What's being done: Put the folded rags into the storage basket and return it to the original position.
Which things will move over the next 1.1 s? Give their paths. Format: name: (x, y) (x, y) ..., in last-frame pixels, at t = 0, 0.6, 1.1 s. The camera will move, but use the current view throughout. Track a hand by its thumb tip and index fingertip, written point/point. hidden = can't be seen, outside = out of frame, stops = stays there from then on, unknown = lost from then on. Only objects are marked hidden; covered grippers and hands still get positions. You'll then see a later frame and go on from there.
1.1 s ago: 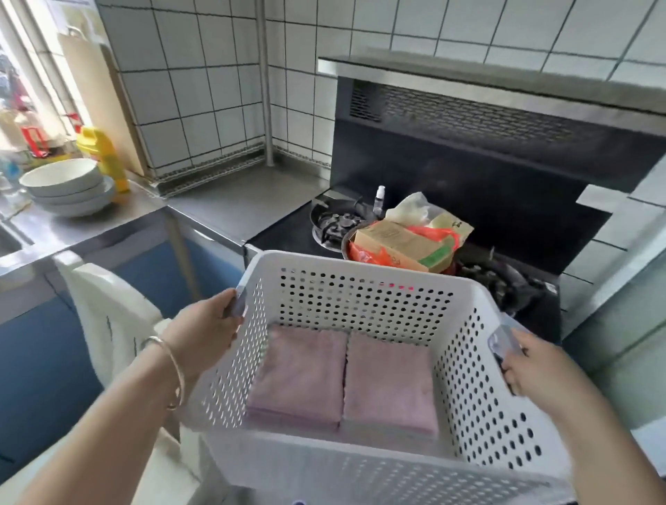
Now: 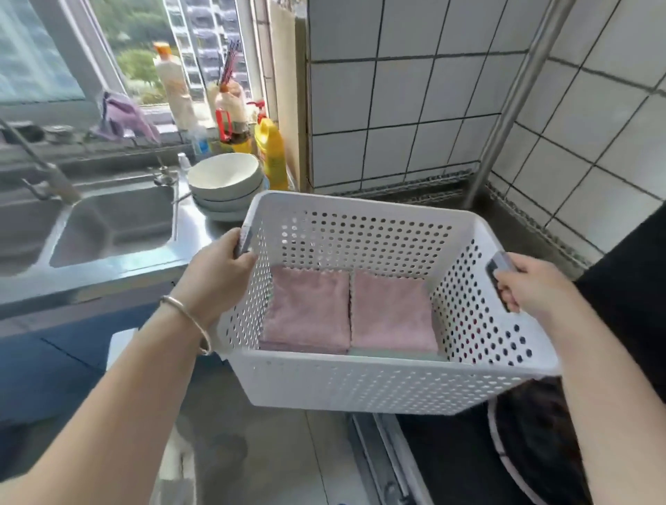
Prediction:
white perforated plastic storage basket: (369, 304) (410, 239) (426, 225)
left hand: (253, 246)/(262, 244) (332, 221)/(336, 217) (355, 210)/(345, 201)
right hand: (499, 273)/(482, 264) (482, 211)/(474, 200) (478, 208)/(475, 198)

